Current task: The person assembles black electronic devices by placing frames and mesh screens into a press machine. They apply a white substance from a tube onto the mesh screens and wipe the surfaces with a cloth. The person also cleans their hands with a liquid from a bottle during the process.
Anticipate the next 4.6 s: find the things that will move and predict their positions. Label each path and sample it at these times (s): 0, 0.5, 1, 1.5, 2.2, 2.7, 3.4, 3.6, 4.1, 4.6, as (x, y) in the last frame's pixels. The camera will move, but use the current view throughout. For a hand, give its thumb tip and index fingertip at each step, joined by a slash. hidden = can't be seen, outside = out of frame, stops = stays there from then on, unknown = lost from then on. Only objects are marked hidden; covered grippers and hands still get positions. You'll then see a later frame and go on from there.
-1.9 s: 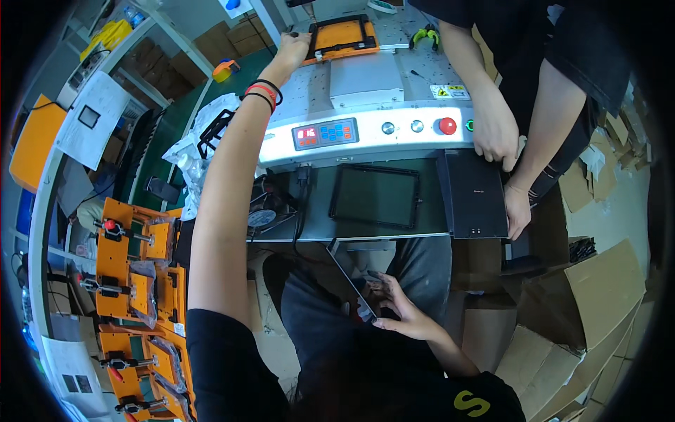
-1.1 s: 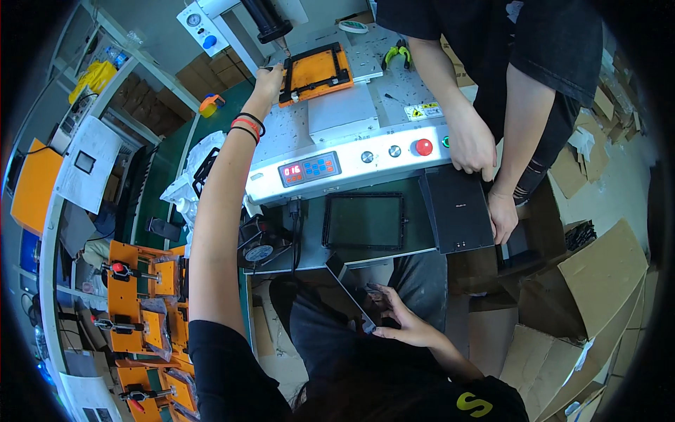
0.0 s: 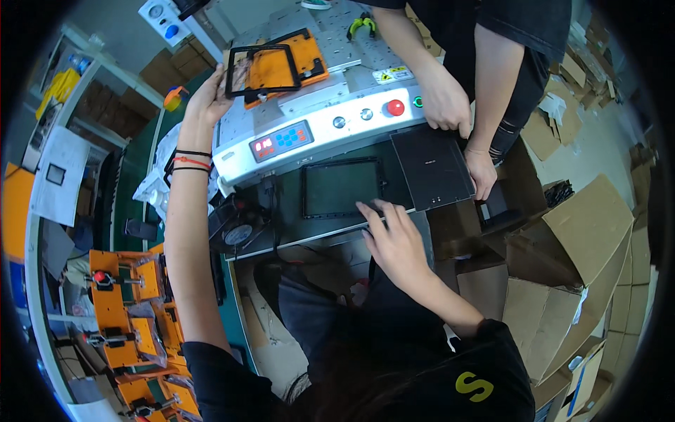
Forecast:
black rectangular plastic frame: (263, 71) (191, 157) (207, 325) (226, 315) (239, 303) (268, 270) (301, 305) (319, 319) (290, 302) (271, 289)
black rectangular plastic frame: (343, 188) (334, 189) (287, 120) (272, 64) (276, 55) stops
left hand: (213, 68)/(226, 68) (139, 182)/(155, 156) (187, 359)/(181, 336) (202, 346)/(204, 319) (212, 338)/(211, 310) (226, 305)/(228, 276) (264, 330)/(291, 303) (307, 325)/(340, 303) (295, 292)/(317, 266) (276, 282)/(267, 248)
right hand: (371, 237)/(367, 201) (363, 223)/(349, 160) (319, 195)/(324, 95) (263, 76)/(295, 35) (372, 62)/(381, 47) (423, 127)/(431, 90) (316, 235)/(241, 226) (334, 246)/(250, 248) (413, 195)/(459, 158) (436, 190)/(478, 135)

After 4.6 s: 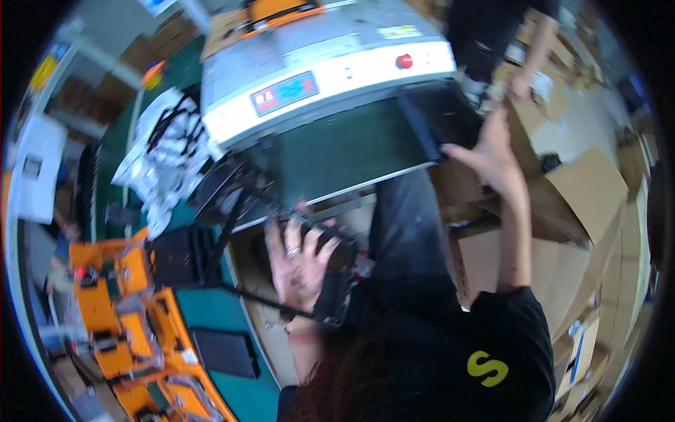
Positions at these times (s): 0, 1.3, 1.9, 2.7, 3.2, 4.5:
black rectangular plastic frame: (280, 258) (297, 247) (310, 249) (241, 341) (185, 327) (166, 317)
black tablet back cover: (443, 118) (305, 236) (313, 243) (245, 333) (187, 320) (165, 315)
left hand: (287, 249)/(272, 211) (302, 243)/(314, 192) (298, 270)/(325, 199) (234, 370)/(226, 353) (177, 371)/(172, 362) (156, 352)/(155, 349)
right hand: (452, 145)/(491, 93) (341, 295)/(371, 184) (372, 253)/(368, 200) (311, 346)/(271, 315) (203, 326)/(193, 321) (162, 317)/(167, 318)

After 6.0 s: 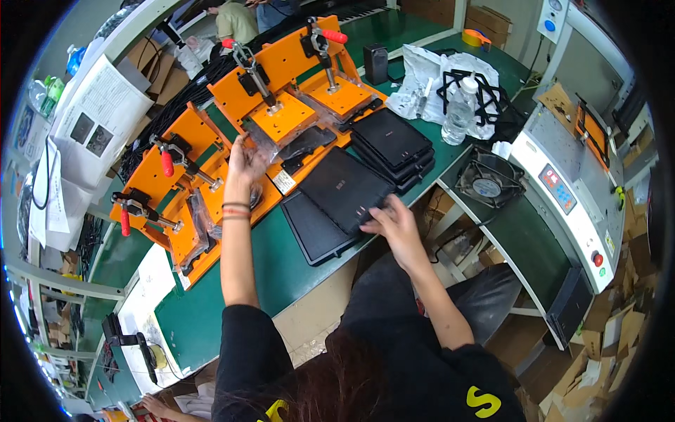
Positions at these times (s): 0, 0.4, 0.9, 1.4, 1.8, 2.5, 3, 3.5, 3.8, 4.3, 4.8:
black rectangular plastic frame: (346, 190) (326, 211) (321, 220) stops
black tablet back cover: (345, 188) (325, 210) (321, 220) stops
dark glue syringe barrel: (421, 105) (421, 105) (421, 105) (421, 105) (421, 105) (421, 105) (421, 105) (421, 105) (421, 105) (405, 95) (421, 57)
white syringe plunger: (427, 88) (427, 88) (427, 88) (427, 88) (427, 88) (427, 88) (427, 88) (427, 88) (427, 88) (414, 83) (416, 27)
toggle clamp lever with red handle: (231, 44) (234, 41) (266, 75) stops
left hand: (241, 129)/(258, 133) (225, 36)/(207, 54) outside (294, 79)/(293, 73) (280, 67)/(269, 69) (377, 233)/(375, 229) (419, 228)/(424, 239) (443, 249)/(453, 251) (429, 143)/(427, 129) (411, 99)/(398, 94) (422, 60)/(420, 60)
right hand: (370, 207)/(368, 203) (346, 231)/(345, 229) (357, 253)/(357, 252) (401, 269)/(394, 260) (543, 298)/(544, 290) (530, 295)/(543, 294) (487, 263)/(492, 265) (475, 278)/(467, 271) (495, 284)/(490, 276) (493, 302)/(493, 294) (480, 287)/(481, 278)

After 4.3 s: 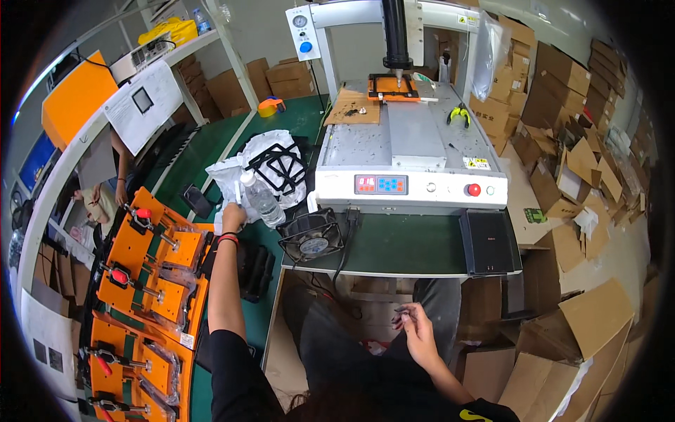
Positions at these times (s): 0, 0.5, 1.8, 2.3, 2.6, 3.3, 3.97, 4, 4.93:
dark glue syringe barrel: (236, 207) (206, 185) (390, 347) (404, 352) (409, 351) (323, 338) (330, 328) (331, 327) (350, 332)
white syringe plunger: (237, 191) (190, 164) (394, 332) (419, 335) (426, 334) (424, 273) (346, 302) (344, 302) (362, 304)
left hand: (243, 206)/(233, 208) (210, 185)/(210, 186) (392, 347)/(395, 369) (416, 361)/(413, 370) (420, 358)/(415, 351) (338, 348)/(347, 345) (338, 327)/(339, 318) (339, 327)/(340, 317) (357, 332)/(354, 325)
right hand: (402, 315)/(397, 310) (375, 316)/(371, 310) (423, 281)/(388, 296) (460, 298)/(440, 319) (472, 294)/(453, 314) (467, 223)/(447, 221) (361, 288)/(347, 294) (354, 295)/(345, 299) (360, 300)/(358, 302)

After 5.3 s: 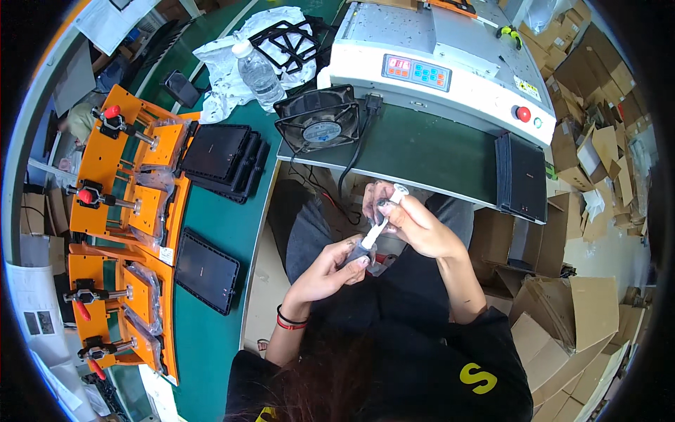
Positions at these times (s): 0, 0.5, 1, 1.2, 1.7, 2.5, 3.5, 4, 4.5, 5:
black rectangular plastic frame: (451, 4) (451, 4) (451, 4) (451, 4) (451, 4) (451, 4) (451, 4) (451, 4) (451, 4) (477, 7)
dark glue syringe barrel: (358, 253) (351, 246) (346, 237) (350, 244) (358, 267) (367, 278) (376, 290) (183, 103) hidden hidden
white syringe plunger: (384, 218) (383, 214) (378, 237) (381, 239) (376, 265) (394, 277) (395, 291) (196, 86) hidden hidden
left hand: (367, 260)/(373, 260) (367, 251)/(362, 237) (354, 246)/(347, 231) (353, 250)/(344, 238) (352, 266)/(345, 259) (371, 286)/(365, 272) (386, 299)/(383, 282) (200, 113)/(180, 101) outside outside
right hand: (382, 205)/(371, 214) (431, 196)/(394, 158) (384, 220)/(363, 177) (377, 225)/(363, 201) (384, 271)/(400, 266) (392, 266)/(381, 225) (392, 268)/(375, 249) (475, 218)/(454, 198) (509, 217)/(518, 205) (520, 195)/(544, 184)

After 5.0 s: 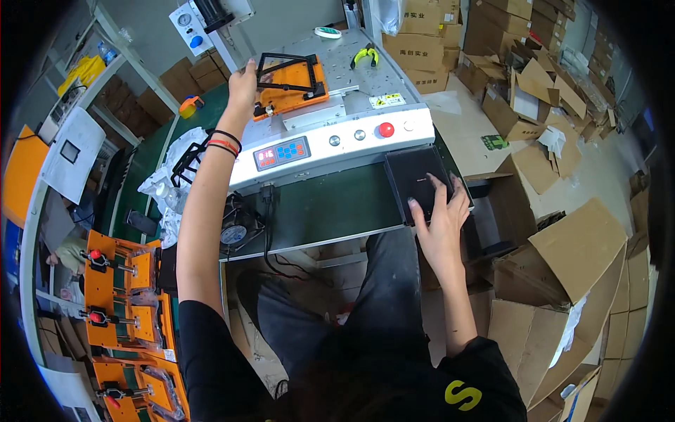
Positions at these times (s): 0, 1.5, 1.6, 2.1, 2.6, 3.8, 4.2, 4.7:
black rectangular plastic frame: (286, 74) (264, 209) (256, 212) (247, 259) (230, 288) (249, 283) (266, 276) (316, 287)
black rectangular plastic frame: hidden (609, 292) (628, 271) (373, 69) (287, 84) (278, 81) stops
left hand: (252, 61)/(261, 71) (236, 254)/(224, 220) (218, 248)/(228, 217) (210, 298)/(216, 272) (203, 327)/(204, 304) (218, 321)/(219, 296) (226, 314)/(233, 286) (269, 312)/(288, 284)
right hand: (416, 203)/(436, 178) (627, 283)/(625, 284) unknown

